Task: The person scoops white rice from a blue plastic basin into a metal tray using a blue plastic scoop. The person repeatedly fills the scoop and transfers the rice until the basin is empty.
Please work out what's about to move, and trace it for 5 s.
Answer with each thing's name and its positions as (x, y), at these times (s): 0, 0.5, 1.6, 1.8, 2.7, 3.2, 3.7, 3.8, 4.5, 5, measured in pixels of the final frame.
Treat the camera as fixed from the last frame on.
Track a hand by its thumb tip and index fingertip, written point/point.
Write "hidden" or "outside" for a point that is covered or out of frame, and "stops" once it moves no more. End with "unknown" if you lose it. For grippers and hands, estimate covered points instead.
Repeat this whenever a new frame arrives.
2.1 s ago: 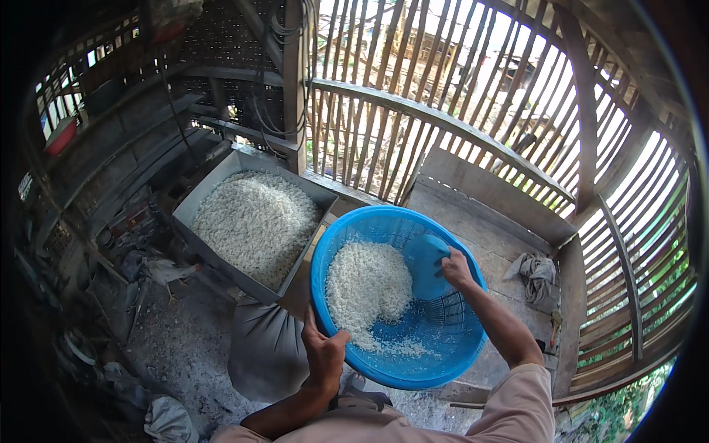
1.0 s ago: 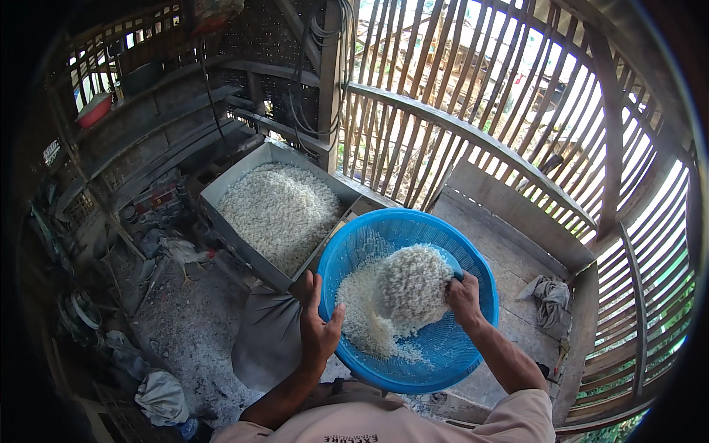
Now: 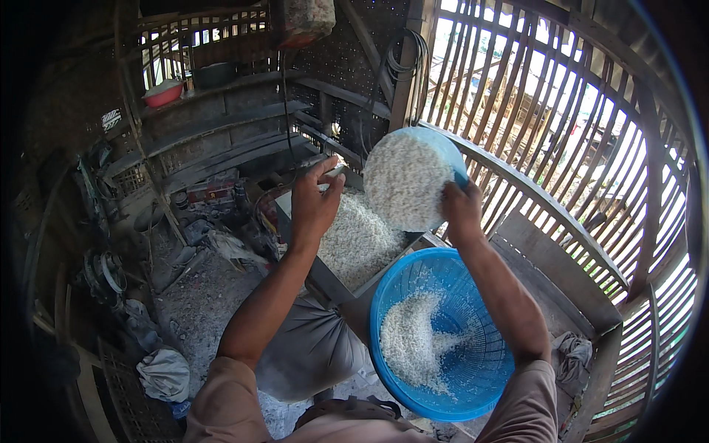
blue plastic colander basin: (445, 334) (445, 334) (445, 334) (445, 334) (445, 334) (445, 334) (458, 333) (475, 333) (508, 343) (525, 351)
light blue plastic scoop: (415, 179) (373, 173) (433, 335) (425, 334) (387, 151) (445, 197) (463, 367) (484, 360) (519, 375) (495, 340)
left hand: (339, 182)/(333, 163) (335, 210)/(334, 203) (396, 330)/(394, 306) (405, 333)/(406, 311) (314, 221)/(312, 206) (344, 337)/(343, 332) (397, 362)/(392, 338) (419, 353)/(417, 328) (434, 365)/(439, 352) (456, 379)/(461, 369)
right hand: (440, 192)/(437, 180) (402, 186)/(397, 154) (448, 341)/(447, 339) (447, 339)/(444, 336) (414, 162)/(408, 131) (475, 219)/(465, 184) (483, 384)/(483, 358) (503, 374)/(507, 351) (527, 388)/(536, 370) (492, 361)/(494, 353)

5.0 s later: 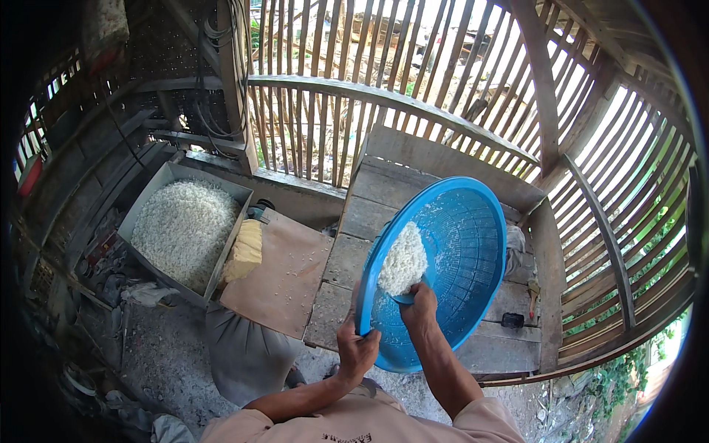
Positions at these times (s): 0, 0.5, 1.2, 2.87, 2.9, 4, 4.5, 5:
blue plastic colander basin: (434, 272) (362, 273) (337, 281) (413, 85) (404, 70) (167, 64) (154, 65) (42, 276)
light blue plastic scoop: (403, 266) (380, 218) (176, 152) (478, 288) stops
left hand: (371, 328)/(371, 316) (312, 313)/(309, 299) (308, 318)/(298, 299) (151, 209)/(136, 171) (114, 184)/(111, 163) (92, 158)/(107, 151) (63, 150)/(78, 130) unknown
right hand: (413, 287)/(411, 277) (402, 239)/(392, 229) (206, 148)/(181, 114) (491, 211)/(488, 195) (491, 188)/(489, 179) (271, 104)/(268, 108) (285, 99)/(289, 91) (182, 163)/(203, 102)

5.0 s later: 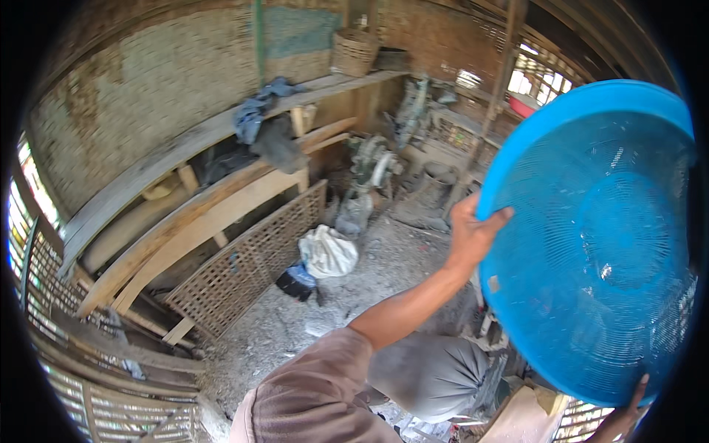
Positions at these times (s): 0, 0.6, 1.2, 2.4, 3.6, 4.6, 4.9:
blue plastic colander basin: (598, 244) (227, 77) hidden hidden hidden hidden hidden
left hand: (506, 206)/(507, 199) (208, 110)/(207, 112) (256, 221)/(253, 214) (448, 424)/(457, 436) (465, 410)/(473, 415) (459, 390)/(456, 403) (620, 286)/(603, 321)

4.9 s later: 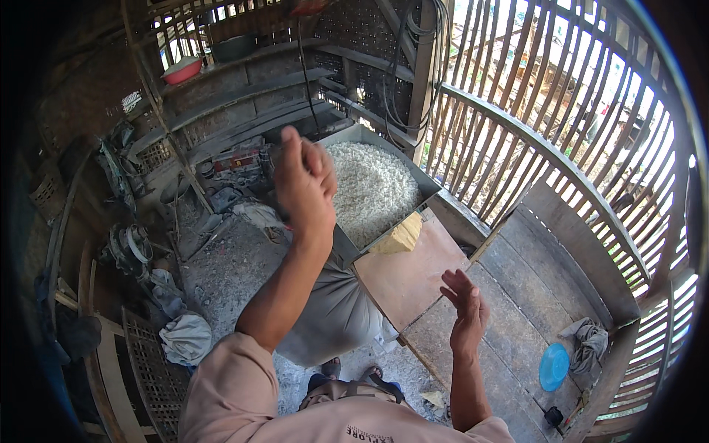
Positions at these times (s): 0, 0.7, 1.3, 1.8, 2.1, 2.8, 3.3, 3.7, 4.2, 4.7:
left hand: (279, 128)/(309, 169) (305, 113)/(317, 123) (330, 154)/(335, 153) (340, 162)/(343, 154) (353, 153)/(367, 147) (341, 198)/(351, 202) (363, 206)/(368, 201) (362, 185)/(351, 186) (342, 187)/(328, 196) (329, 159)/(331, 161)
right hand: (476, 287)/(457, 271) (366, 137)/(374, 133) (366, 145)/(371, 146) (363, 153)/(378, 156) (368, 145)/(380, 157) (376, 233)/(364, 234) (398, 209)/(388, 208) (405, 196)/(392, 198) (362, 226)/(346, 224) (369, 167)/(372, 170)

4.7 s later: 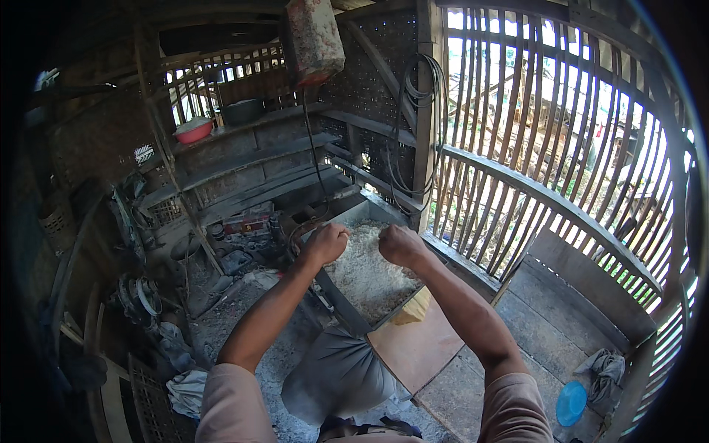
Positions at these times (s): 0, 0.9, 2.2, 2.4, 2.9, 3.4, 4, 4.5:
left hand: (342, 235)/(344, 236) (371, 256)/(375, 229) (353, 255)/(353, 241) (359, 260)/(363, 248) (369, 255)/(372, 230) (371, 254)/(372, 233) (367, 252)/(368, 233) (358, 249)/(358, 231)
right hand: (381, 242)/(384, 244) (382, 242)/(386, 229) (402, 279)/(402, 264) (398, 286)/(399, 266) (373, 278)/(394, 243) (387, 251)/(388, 260) (407, 236)/(394, 242) (406, 358)/(403, 367)

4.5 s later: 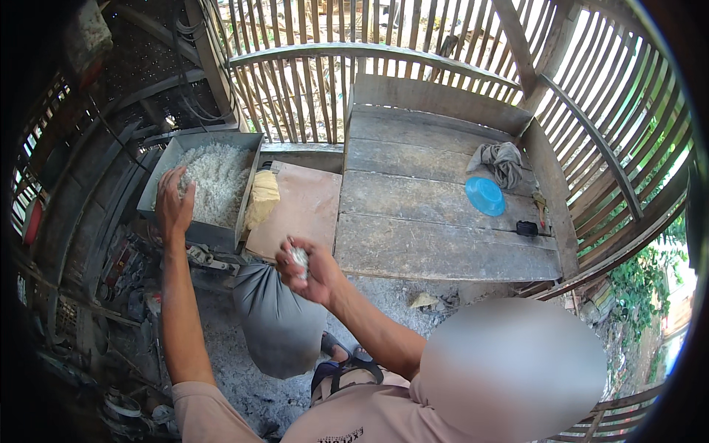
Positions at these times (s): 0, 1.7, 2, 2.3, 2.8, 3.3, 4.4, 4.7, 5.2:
left hand: (189, 182)/(182, 168) (200, 185)/(192, 171) (201, 187)/(193, 173) (213, 201)/(209, 201) (201, 182)/(198, 179) (180, 185)/(183, 180) (186, 196)/(185, 194) (190, 185)/(196, 177) (219, 211)/(222, 211)
right hand: (290, 238)/(292, 247) (306, 213)/(298, 234) (225, 182)/(212, 178) (242, 199)/(236, 202) (220, 164)/(229, 164) (196, 162)/(201, 166) (242, 166)/(247, 167) (224, 176)/(225, 180) (255, 196)/(252, 204)

